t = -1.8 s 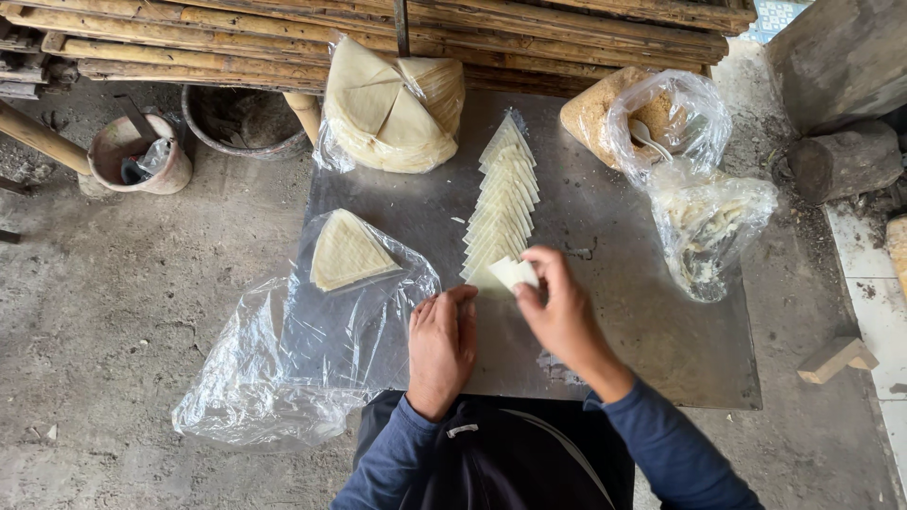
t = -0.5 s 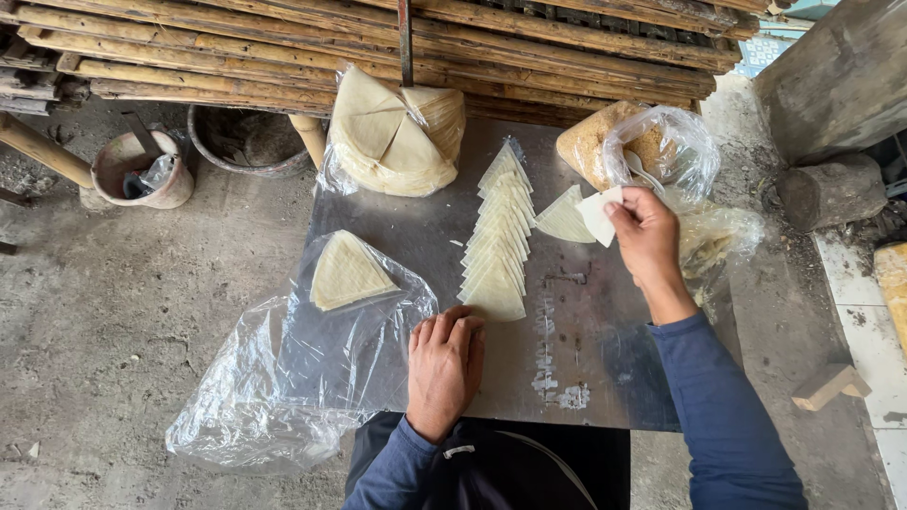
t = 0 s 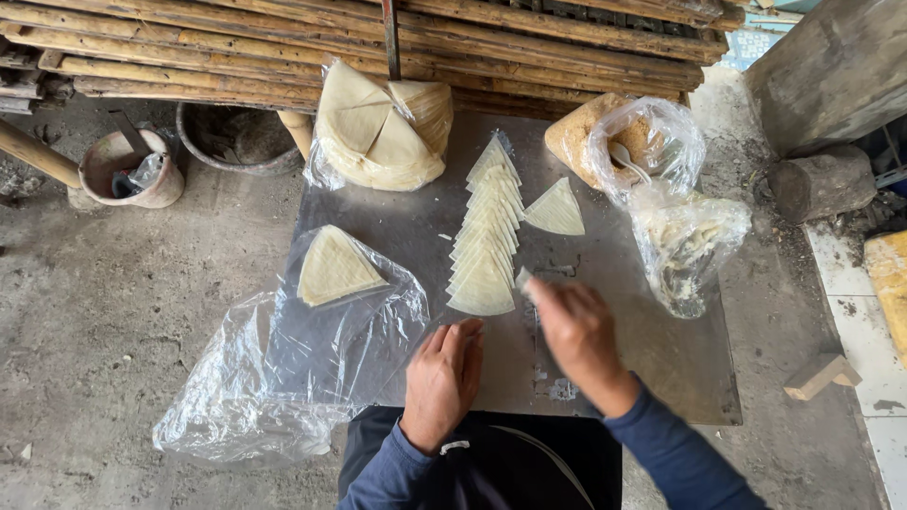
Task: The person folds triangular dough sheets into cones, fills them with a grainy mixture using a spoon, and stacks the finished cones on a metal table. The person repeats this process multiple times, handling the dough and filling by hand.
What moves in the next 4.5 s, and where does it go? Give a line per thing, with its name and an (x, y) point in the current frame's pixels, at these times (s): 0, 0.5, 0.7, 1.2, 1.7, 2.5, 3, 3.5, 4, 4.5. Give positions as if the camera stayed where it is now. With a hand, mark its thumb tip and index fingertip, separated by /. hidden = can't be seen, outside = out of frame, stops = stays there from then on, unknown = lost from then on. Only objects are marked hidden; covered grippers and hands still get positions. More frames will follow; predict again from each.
triangular dough sheet: (526, 283) (505, 319) (510, 330) stops
white plastic spoon: (628, 160) (628, 160) (628, 160) (628, 160) (630, 148) (635, 151) (640, 132) (639, 138) (637, 145) (642, 148)
right hand: (539, 294)/(533, 277) (512, 351)/(501, 324) (551, 335)/(543, 311) (660, 216)/(669, 196) (652, 162)/(657, 152) (675, 167)/(665, 164) (661, 151)/(656, 143) (653, 151)/(652, 141) (656, 162)/(656, 153) (671, 162)/(663, 157)

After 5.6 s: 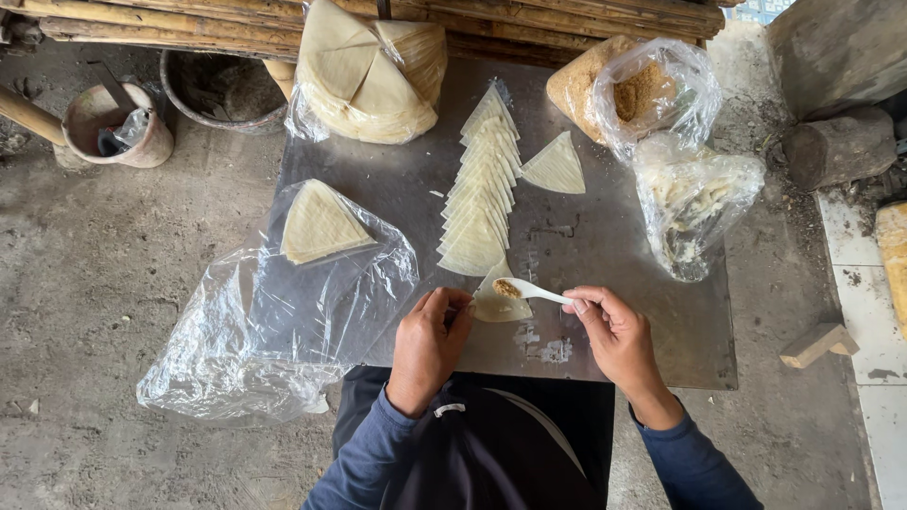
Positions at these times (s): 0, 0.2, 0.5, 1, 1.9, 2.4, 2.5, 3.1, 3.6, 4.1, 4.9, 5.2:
white plastic spoon: (527, 290) (523, 295) (517, 298) (530, 292) (634, 107) stops
left hand: (469, 307)/(465, 299) (469, 309)/(464, 299) (467, 310)/(465, 298) (469, 309)/(465, 299) (471, 308)/(471, 294) (482, 312)/(472, 279) (488, 312)/(479, 281) (488, 312)/(480, 279) (487, 310)/(476, 277) (492, 311)/(489, 281) (488, 315)/(491, 293) (490, 315)/(491, 294)
right hand: (578, 301)/(570, 292) (571, 307)/(566, 298) (566, 314)/(562, 301) (585, 301)/(579, 295) (644, 163)/(652, 130) (530, 319)/(533, 299) (526, 320)/(529, 300) (526, 316)/(533, 298) (522, 317)/(525, 303) (522, 309)/(519, 294) (505, 317)/(502, 301) (509, 325)/(503, 306)

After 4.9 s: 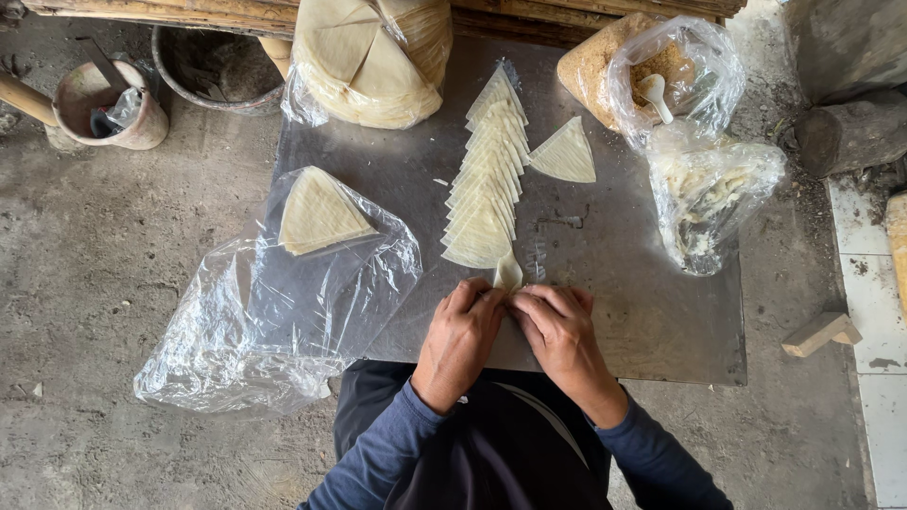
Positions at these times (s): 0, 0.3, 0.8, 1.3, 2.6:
left hand: (498, 311)/(501, 289) (500, 311)/(501, 290) (506, 318)/(505, 293) (489, 312)/(502, 287) (501, 288)/(500, 274)

